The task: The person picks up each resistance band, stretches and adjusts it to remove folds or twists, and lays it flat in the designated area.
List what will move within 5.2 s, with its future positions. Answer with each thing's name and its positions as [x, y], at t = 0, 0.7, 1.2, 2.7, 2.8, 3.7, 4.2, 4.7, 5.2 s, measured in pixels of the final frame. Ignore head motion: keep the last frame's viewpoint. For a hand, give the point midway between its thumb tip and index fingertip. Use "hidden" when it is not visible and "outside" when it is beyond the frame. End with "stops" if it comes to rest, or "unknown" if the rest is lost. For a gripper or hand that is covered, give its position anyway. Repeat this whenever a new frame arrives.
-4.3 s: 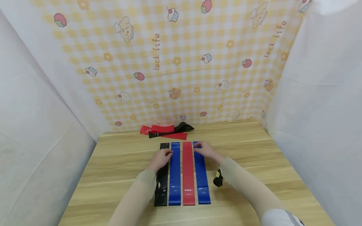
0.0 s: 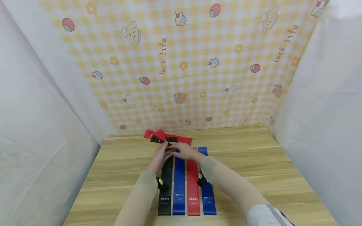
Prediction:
black resistance band: [169, 140] [171, 143] [170, 136] [164, 147] [167, 150] [175, 160] [177, 161] [178, 164] [179, 164]
left hand: [164, 143] [171, 140] [165, 139] [134, 141] [135, 144] [149, 156] [147, 159] [148, 165] [149, 167]
right hand: [166, 149] [174, 141] [173, 128] [182, 148] [185, 153] [202, 161] [205, 160] [207, 158] [207, 157]

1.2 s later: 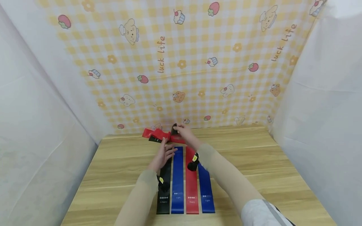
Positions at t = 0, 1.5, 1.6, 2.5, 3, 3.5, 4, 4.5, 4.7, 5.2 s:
black resistance band: [169, 136] [163, 146] [165, 149] [174, 159] [175, 160] [177, 163] stops
left hand: [163, 138] [132, 140] [134, 144] [148, 156] [146, 159] [146, 164] [147, 166] [148, 168] stops
right hand: [172, 127] [180, 147] [184, 152] [200, 160] [203, 159] [206, 157] [206, 156] [205, 153] stops

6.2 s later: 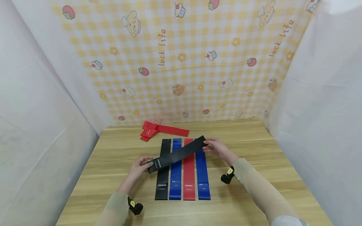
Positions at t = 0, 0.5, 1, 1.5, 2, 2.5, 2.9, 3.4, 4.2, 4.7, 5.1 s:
black resistance band: [178, 155] [179, 155] [179, 156] [179, 156] [181, 155] [182, 156] [184, 157] [187, 157] [190, 158] [193, 159] [196, 160]
left hand: [150, 162] [152, 164] [153, 166] [153, 167] [155, 169] [159, 172] [161, 174] [165, 176] [172, 180] [177, 184] [181, 186]
right hand: [203, 141] [203, 141] [203, 141] [203, 138] [202, 136] [203, 136] [204, 136] [205, 135] stops

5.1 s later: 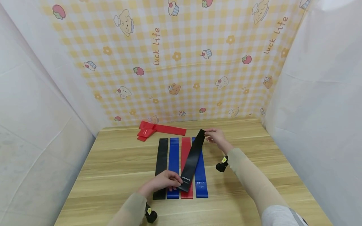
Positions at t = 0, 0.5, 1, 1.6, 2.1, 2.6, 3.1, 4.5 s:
black resistance band: [193, 159] [197, 160] [203, 160] [208, 161] [211, 162] stops
left hand: [179, 185] [188, 185] [197, 188] [208, 190] [213, 192] [215, 195] stops
right hand: [203, 132] [205, 131] [207, 130] [210, 131] [211, 131] [212, 132] stops

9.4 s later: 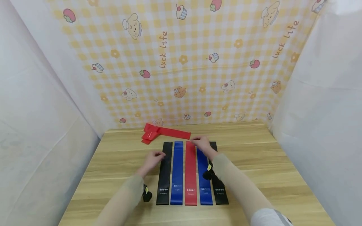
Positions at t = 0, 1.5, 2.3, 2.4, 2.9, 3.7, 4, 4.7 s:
red resistance band: [150, 134] [153, 136] [157, 146] [157, 147] [158, 149] [160, 147] [159, 150] [168, 151]
left hand: [162, 156] [150, 147] [151, 160] [151, 161] [151, 164] [148, 160] [144, 153] [159, 152]
right hand: [189, 141] [170, 147] [160, 149] [158, 148] [157, 149] [165, 144] [168, 144] [172, 145]

